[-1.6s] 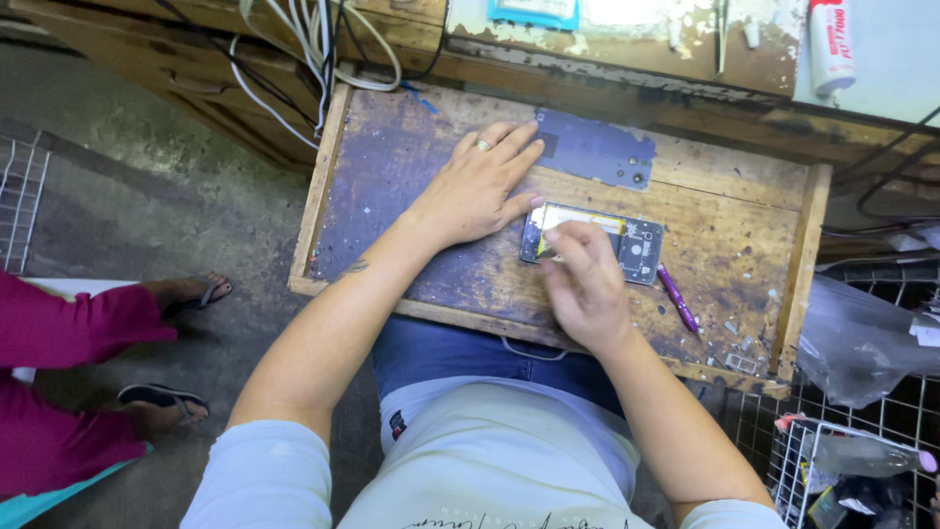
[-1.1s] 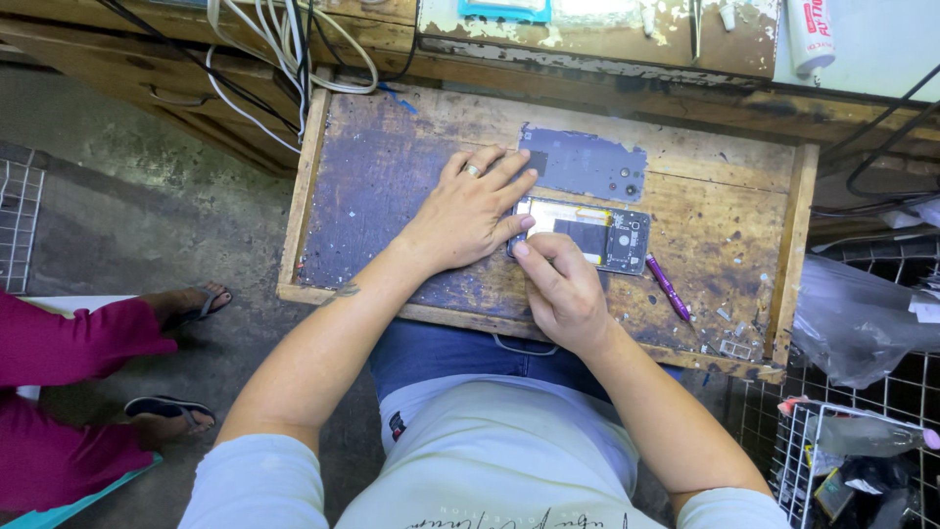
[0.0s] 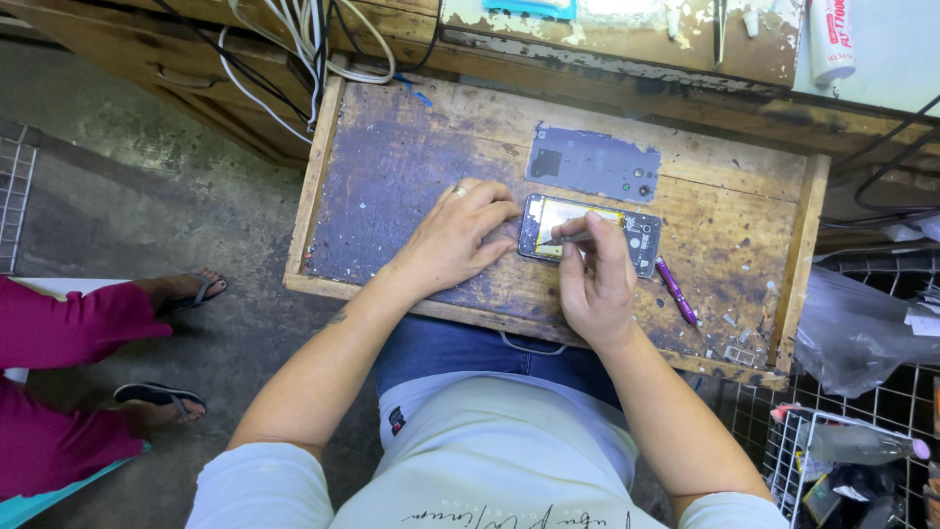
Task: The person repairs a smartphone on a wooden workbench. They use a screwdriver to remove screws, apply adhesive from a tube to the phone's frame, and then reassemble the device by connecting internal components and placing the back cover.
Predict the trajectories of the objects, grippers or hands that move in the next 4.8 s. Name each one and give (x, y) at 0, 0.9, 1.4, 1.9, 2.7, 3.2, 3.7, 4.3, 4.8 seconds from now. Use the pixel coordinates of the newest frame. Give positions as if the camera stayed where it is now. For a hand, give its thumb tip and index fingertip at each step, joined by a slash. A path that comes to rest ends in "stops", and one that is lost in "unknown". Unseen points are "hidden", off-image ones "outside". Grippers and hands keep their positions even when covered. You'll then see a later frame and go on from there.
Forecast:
silver metal craft knife: (566, 240) (555, 244) (559, 232) (563, 220) (567, 210) (569, 203) (575, 195) (583, 184) (729, 268)
left hand: (511, 250)/(515, 215) (511, 258)/(519, 215) (512, 260)/(518, 217) (514, 261)/(520, 217) (511, 259)/(517, 217) (513, 262)/(519, 216) (513, 261)/(518, 216) (513, 260)/(518, 215) (543, 271)/(561, 201)
right hand: (567, 247)/(592, 211) (549, 247)/(562, 217) (532, 254)/(542, 229) (555, 231)/(580, 194) (537, 235)/(537, 201) (566, 213)/(587, 177) (550, 215)/(556, 190) (582, 192)/(603, 154) (726, 282)/(728, 238)

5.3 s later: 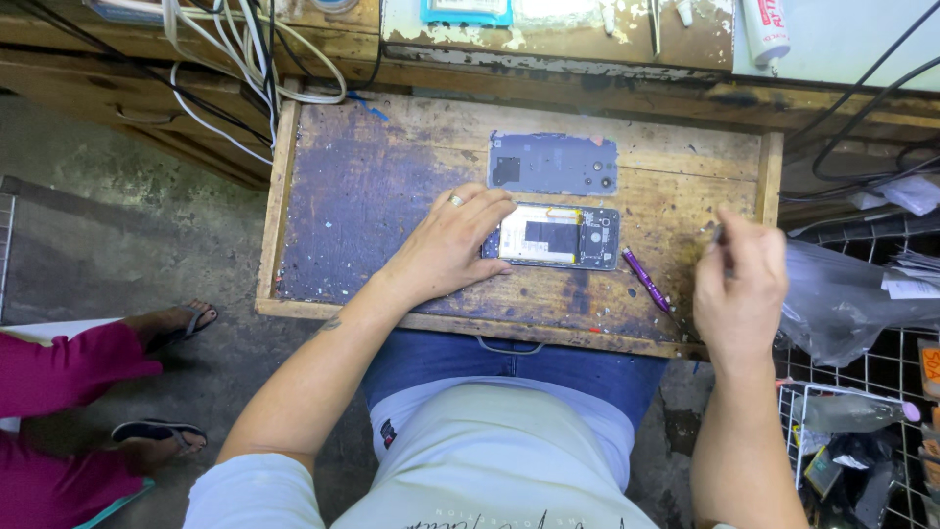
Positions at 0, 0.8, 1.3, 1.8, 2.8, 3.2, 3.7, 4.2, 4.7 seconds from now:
smartphone with exposed battery: (551, 235) (551, 234) (551, 235) (551, 235) (555, 234) (553, 244) (523, 206) (515, 204) (511, 204)
silver metal craft knife: (720, 235) (658, 206) (654, 201) (654, 203) (703, 233) (723, 246) stops
left hand: (505, 274)/(513, 207) (505, 274)/(513, 205) (505, 274)/(512, 206) (507, 275)/(512, 206) (505, 272)/(517, 214) (523, 281)/(520, 197) (530, 254)/(529, 154) (509, 245)/(519, 149) (511, 248)/(520, 150)
right hand: (717, 247)/(722, 212) (671, 204)/(690, 185) (653, 211)/(669, 178) (639, 213)/(670, 175) (686, 230)/(694, 201) (566, 290)/(573, 213) (549, 278)/(576, 214) (556, 279)/(574, 260) (553, 278)/(561, 267)

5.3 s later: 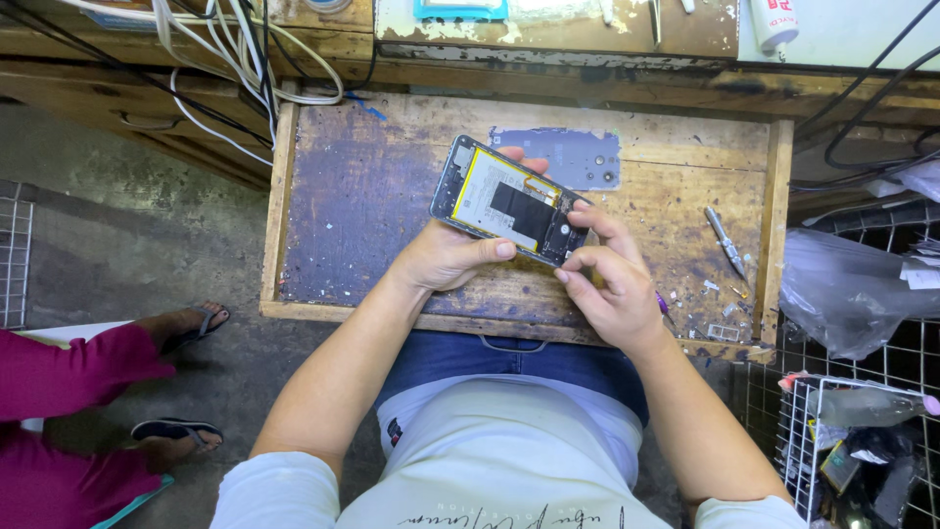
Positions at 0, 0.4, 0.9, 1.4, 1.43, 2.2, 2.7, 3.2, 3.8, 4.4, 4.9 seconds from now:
smartphone with exposed battery: (511, 203) (513, 205) (512, 205) (508, 201) (508, 200) (497, 202) (472, 188) stops
small white tube cap: (687, 6) (687, 6) (687, 6) (687, 6) (687, 6) (687, 6) (687, 6) (687, 6) (613, 134) (549, 245) (516, 239)
left hand: (512, 250)/(517, 151) (518, 258)/(521, 156) (519, 257)/(519, 156) (511, 251)/(513, 146) (509, 250)/(512, 147) (516, 209)/(488, 165) (494, 195)/(457, 148) (486, 188)/(450, 143) (490, 198)/(451, 150) (484, 178)/(454, 150) (485, 183)/(455, 151)
right hand: (559, 274)/(566, 269) (562, 272)/(562, 257) (595, 258)/(599, 259) (714, 238)/(728, 222) (711, 238)/(723, 221) (542, 276)/(535, 254) (689, 250)/(687, 236) (709, 192)/(709, 185) (677, 63)/(673, 53) (546, 253)/(551, 239) (522, 245)/(528, 235)

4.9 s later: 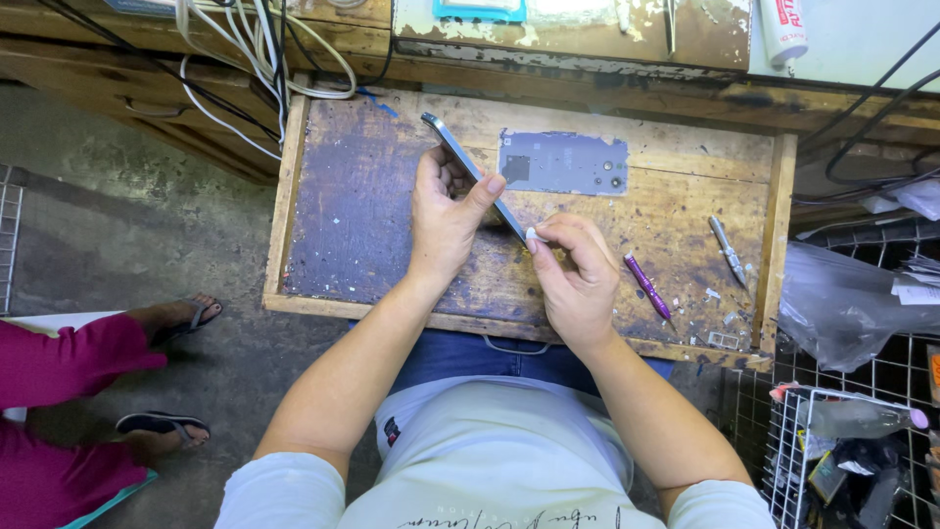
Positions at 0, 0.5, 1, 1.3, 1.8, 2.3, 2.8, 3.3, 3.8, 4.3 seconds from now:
smartphone with exposed battery: (479, 179) (480, 182) (479, 182) (478, 179) (479, 177) (455, 177) (493, 187) (505, 221) (523, 228) (534, 231)
white adhesive tube with red lettering: (783, 28) (783, 28) (783, 28) (783, 28) (783, 28) (783, 28) (783, 28) (783, 28) (788, 23) (613, 204)
small white tube cap: (532, 237) (532, 238) (533, 240) (540, 239) (554, 235) hidden hidden hidden hidden hidden
left hand: (499, 179)/(467, 146) (504, 183)/(467, 147) (505, 185)/(467, 146) (507, 190)/(466, 148) (503, 177)/(465, 142) (494, 184)/(426, 141) (505, 216)/(429, 115) (497, 260)/(460, 166) (492, 261)/(452, 196) (561, 262)/(567, 200)
right hand: (532, 243)/(539, 233) (533, 248)/(537, 239) (533, 253)/(532, 244) (526, 250)/(529, 241) (552, 245)/(560, 239) (767, 190)/(756, 178) (772, 183)/(767, 173) (817, 148)/(824, 132) (775, 64)/(799, 43) (643, 239)/(657, 204)

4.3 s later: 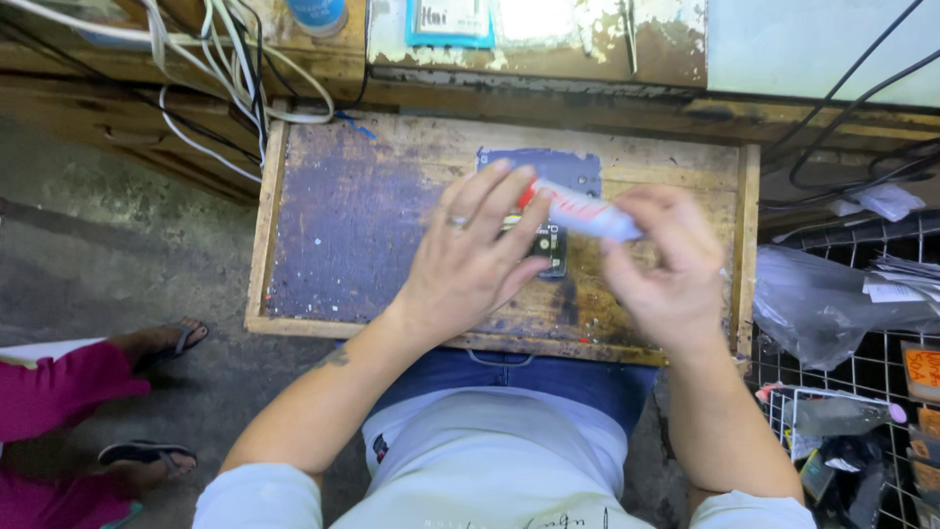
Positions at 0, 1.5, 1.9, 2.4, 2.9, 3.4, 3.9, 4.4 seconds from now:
white adhesive tube with red lettering: (573, 209) (534, 261) (535, 261) (493, 245) (514, 258) (545, 278) stops
small white tube cap: hidden hidden hidden (764, 230) (820, 258) (625, 242) (612, 248) (613, 247)
left hand: (533, 267)/(533, 207) (511, 267)/(522, 234) (511, 265)/(520, 232) (493, 262)/(494, 234) (530, 271)/(529, 246) (562, 298)/(562, 279) stops
right hand: (612, 241)/(623, 207) (582, 270)/(585, 256) (583, 262)/(588, 256) (750, 223)/(756, 225) (799, 250)/(801, 245) (625, 251)/(634, 225) (615, 260)/(622, 233) (614, 259)/(621, 235)

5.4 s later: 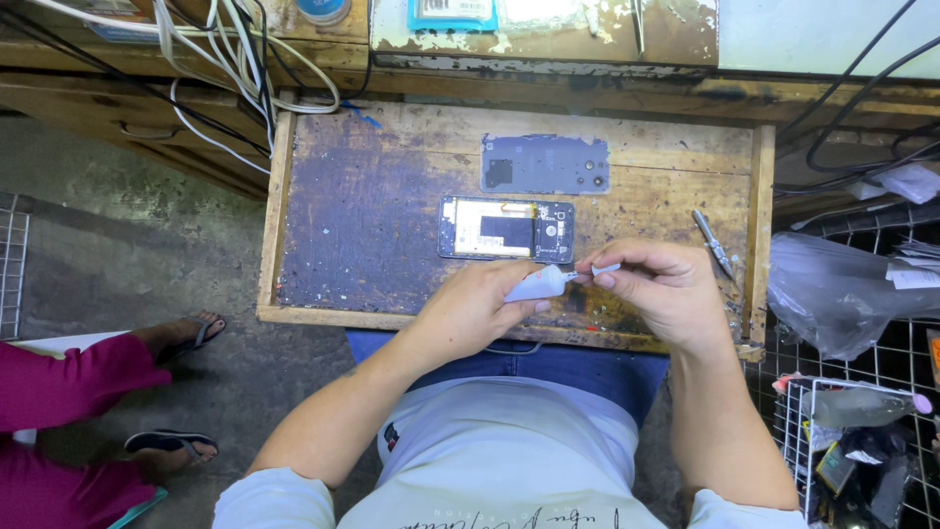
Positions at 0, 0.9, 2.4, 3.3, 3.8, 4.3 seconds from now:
white adhesive tube with red lettering: (530, 287) (527, 292) (539, 296) (578, 256) outside outside
small white tube cap: (605, 269) (606, 292) (582, 300) (688, 117) (743, 21) (722, 8)
left hand: (547, 309)/(547, 281) (532, 314)/(555, 274) (560, 329)/(550, 275) (558, 315)/(561, 232) (506, 289)/(500, 239) (490, 287)/(486, 243)
right hand: (602, 280)/(599, 266) (604, 297)/(597, 286) (590, 308)/(593, 295) (594, 275)/(605, 242) (757, 36)/(779, 3) unknown

